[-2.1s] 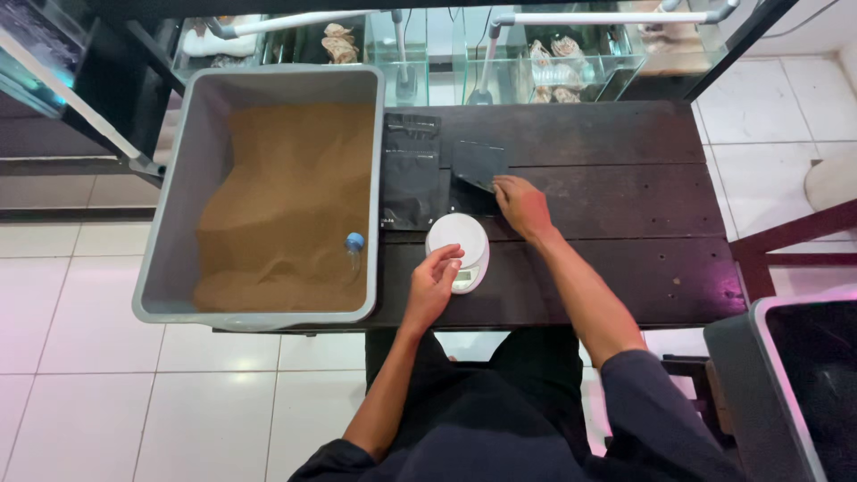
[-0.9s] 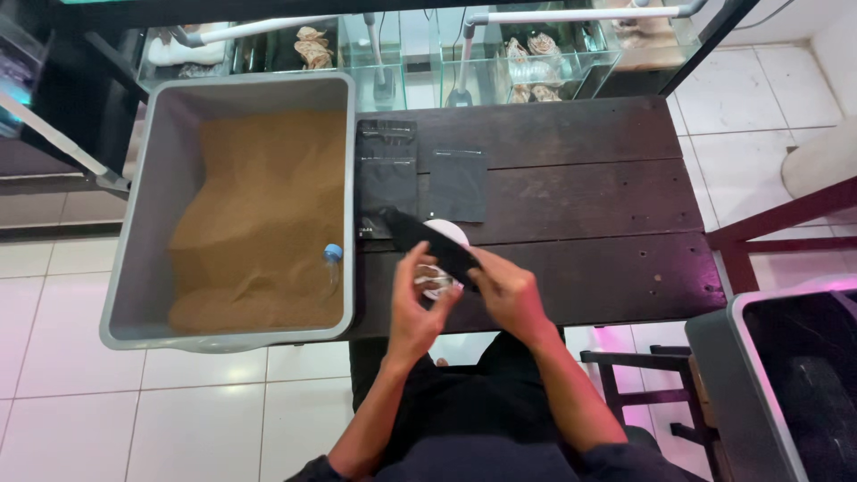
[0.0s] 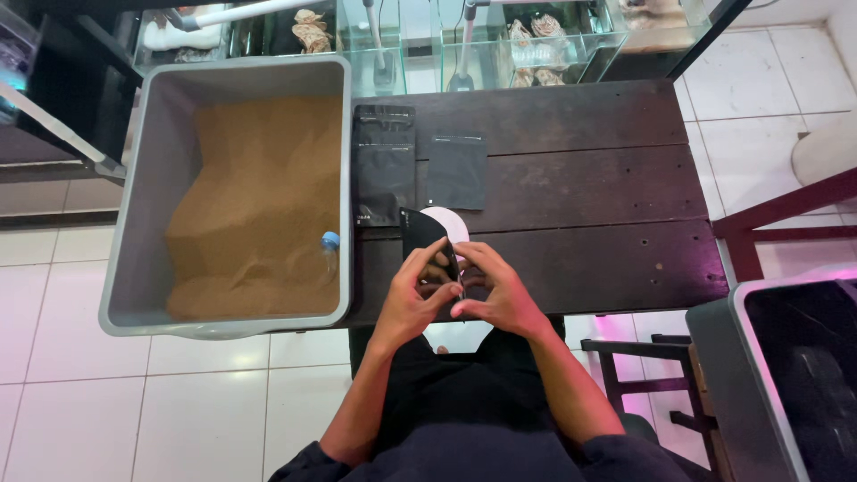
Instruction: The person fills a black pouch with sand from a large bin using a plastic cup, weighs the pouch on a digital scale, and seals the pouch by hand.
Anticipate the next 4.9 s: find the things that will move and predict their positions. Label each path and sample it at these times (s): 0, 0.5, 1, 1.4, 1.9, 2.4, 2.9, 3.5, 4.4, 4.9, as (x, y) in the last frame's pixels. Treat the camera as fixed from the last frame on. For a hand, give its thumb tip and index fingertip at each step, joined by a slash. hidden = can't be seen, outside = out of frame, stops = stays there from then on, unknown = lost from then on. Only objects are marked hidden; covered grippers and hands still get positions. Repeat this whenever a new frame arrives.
black stand-up pouch: (424, 241) (414, 254) (411, 251) (416, 264) (418, 262) (472, 231) (466, 243) (467, 243) (479, 254) (472, 242)
left hand: (460, 286)/(443, 239) (449, 282)/(443, 241) (459, 274)/(450, 236) (455, 283)/(461, 242) (472, 274)/(471, 237) (443, 245)/(408, 216) (421, 228)/(411, 224) (410, 234)/(406, 232) (417, 246)/(418, 247) (405, 243)/(405, 238)
right hand: (450, 314)/(453, 246) (459, 286)/(453, 252) (469, 273)/(462, 270) (477, 274)/(470, 269) (491, 280)/(479, 279) (511, 279)/(506, 243) (500, 285)/(493, 252) (510, 262)/(497, 258) (512, 285)/(521, 288) (514, 264)/(515, 259)

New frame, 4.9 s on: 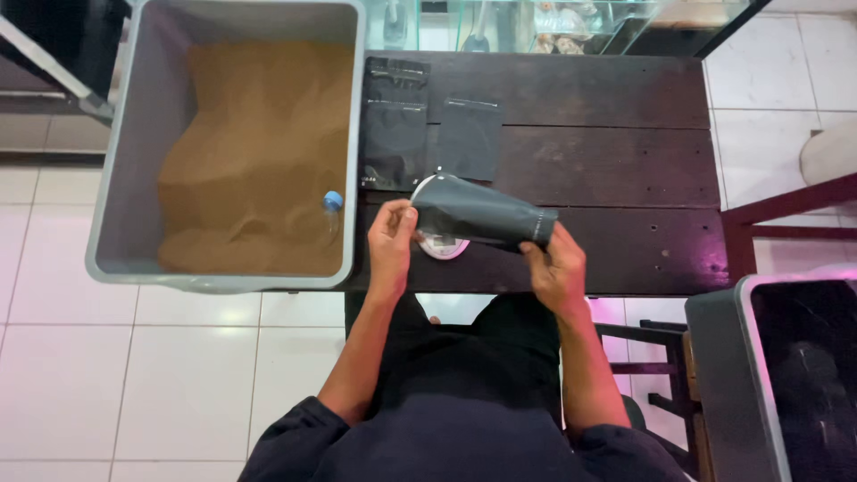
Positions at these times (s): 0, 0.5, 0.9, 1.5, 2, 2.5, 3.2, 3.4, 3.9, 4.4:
black stand-up pouch: (482, 214) (393, 165) (201, 116) (197, 123) (178, 121) (178, 119) (190, 121) (218, 151) (198, 164) (177, 151)
clear plastic bottle scoop with blue cap: (331, 214) (331, 214) (331, 214) (295, 213) (286, 185) (289, 124) (280, 147) (277, 91) (209, 105) (289, 199)
left hand: (412, 209)/(412, 204) (420, 213)/(371, 125) (245, 135)/(138, 84) (239, 147)/(139, 105) (215, 142)/(120, 102) (213, 141)/(119, 101) (229, 148)/(134, 101) (253, 182)/(174, 122) (234, 185)/(147, 143) (215, 170)/(119, 136)
right hand: (524, 240)/(525, 235) (435, 191)/(456, 199) (329, 141)/(283, 138) (330, 212)/(320, 211) (312, 192)/(285, 161) (316, 122)/(284, 105) (309, 134)/(281, 119) (312, 87)/(286, 54) (260, 92)/(204, 75) (303, 193)/(292, 195)

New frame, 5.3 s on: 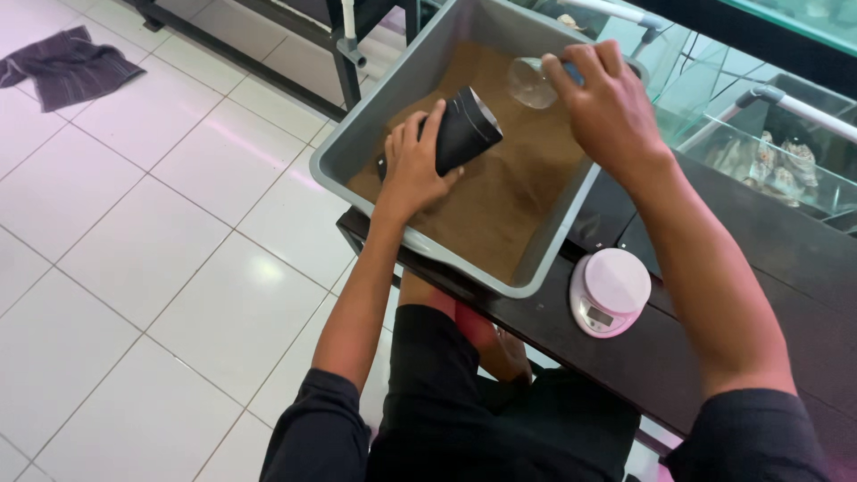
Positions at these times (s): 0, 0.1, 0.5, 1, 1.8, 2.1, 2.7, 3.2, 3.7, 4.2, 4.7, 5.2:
clear plastic bottle scoop with blue cap: (538, 80) (538, 114) (486, 214) (553, 97) (488, 217) (539, 170) (527, 88) (475, 215) (548, 95) (527, 109) (512, 193) (528, 108)
right hand: (577, 88)/(552, 54) (570, 118)/(546, 85) (494, 226)/(486, 213) (578, 112)/(569, 66) (488, 232)/(494, 218) (555, 177)/(541, 154) (567, 91)/(541, 61) (486, 234)/(465, 212) (577, 110)/(570, 73) (551, 107)/(536, 93) (514, 201)/(503, 181) (550, 121)/(541, 78)

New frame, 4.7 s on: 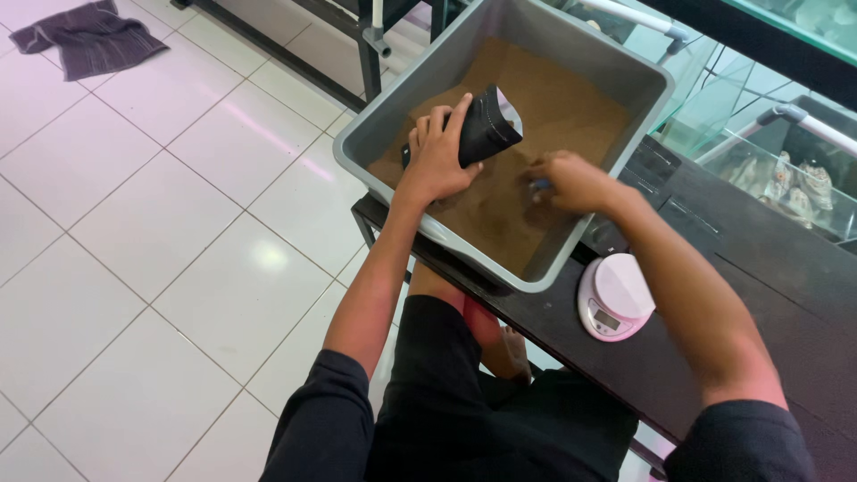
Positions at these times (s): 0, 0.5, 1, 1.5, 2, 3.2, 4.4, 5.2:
clear plastic bottle scoop with blue cap: (530, 194) (555, 110) (517, 208) (555, 166) (537, 107) (579, 102) (577, 142) (518, 188)
right hand: (532, 202)/(522, 182) (576, 124)/(571, 80) (535, 212)/(537, 213) (574, 175)/(565, 152) (573, 115)/(552, 84) (606, 120)/(600, 74) (599, 146)/(580, 117) (533, 180)/(530, 173)

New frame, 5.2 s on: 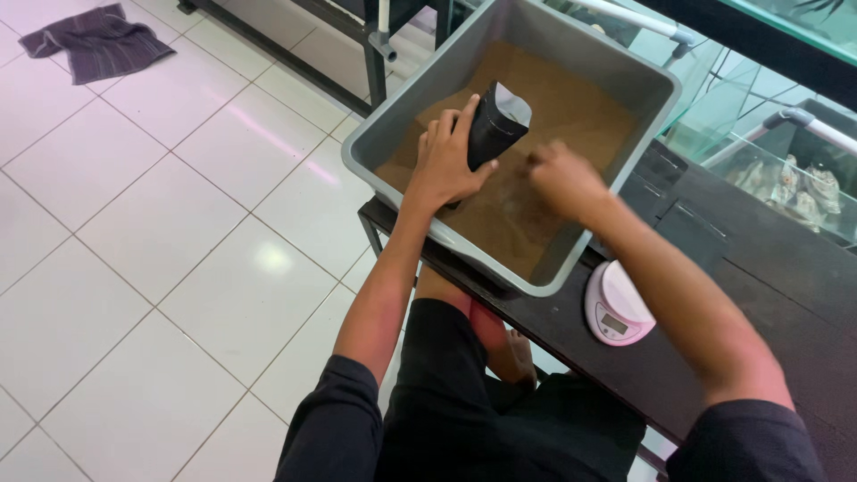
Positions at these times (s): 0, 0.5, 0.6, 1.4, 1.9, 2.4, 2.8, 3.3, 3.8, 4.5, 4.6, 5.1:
clear plastic bottle scoop with blue cap: (522, 191) (555, 181) (576, 149) (536, 195) (553, 193) (555, 104) (567, 136) (520, 214) (571, 94) (511, 212) (515, 208) (593, 114)
left hand: (495, 164)/(475, 95) (498, 167)/(479, 97) (498, 169)/(479, 98) (496, 168)/(481, 101) (498, 171)/(482, 103) (498, 177)/(487, 110) (494, 174)/(481, 108) (496, 173)/(482, 105) (496, 177)/(486, 110) (497, 168)/(481, 102) stops
right hand: (537, 184)/(534, 177) (565, 187)/(556, 165) (595, 154)/(583, 128) (554, 191)/(555, 184) (565, 198)/(557, 181) (584, 117)/(578, 72) (593, 139)/(582, 116) (537, 223)/(531, 209) (601, 111)/(593, 72) (520, 223)/(523, 225) (529, 229)/(524, 217) (617, 131)/(609, 90)

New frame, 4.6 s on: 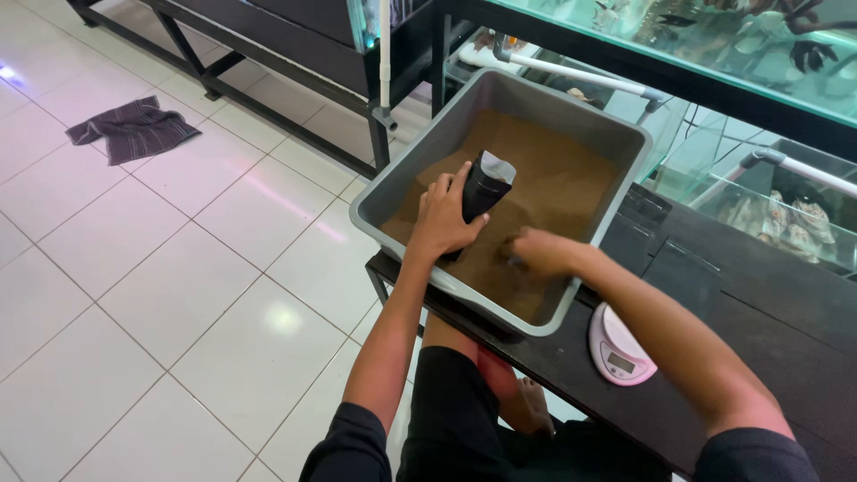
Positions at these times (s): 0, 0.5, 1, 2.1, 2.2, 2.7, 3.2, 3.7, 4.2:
black stand-up pouch: (482, 193) (484, 194) (481, 196) (640, 248) (679, 300) (711, 408) (701, 419) (714, 416) (693, 371)
clear plastic bottle scoop with blue cap: (509, 256) (567, 168) (534, 178) (500, 265) stops
left hand: (487, 219)/(468, 163) (488, 223)/(470, 165) (487, 223)/(471, 165) (699, 304)/(654, 229) (747, 361)/(702, 244) (687, 407)/(719, 361) (670, 405)/(682, 407) (681, 393)/(692, 380) (655, 354)/(661, 355)
right hand: (523, 275)/(518, 264) (589, 182)/(578, 148) (557, 179)/(544, 157) (599, 312)/(657, 279) (621, 347)/(678, 318) (682, 438)/(725, 407) (700, 442)/(708, 436) (723, 447)/(736, 438) (701, 392)/(705, 388)

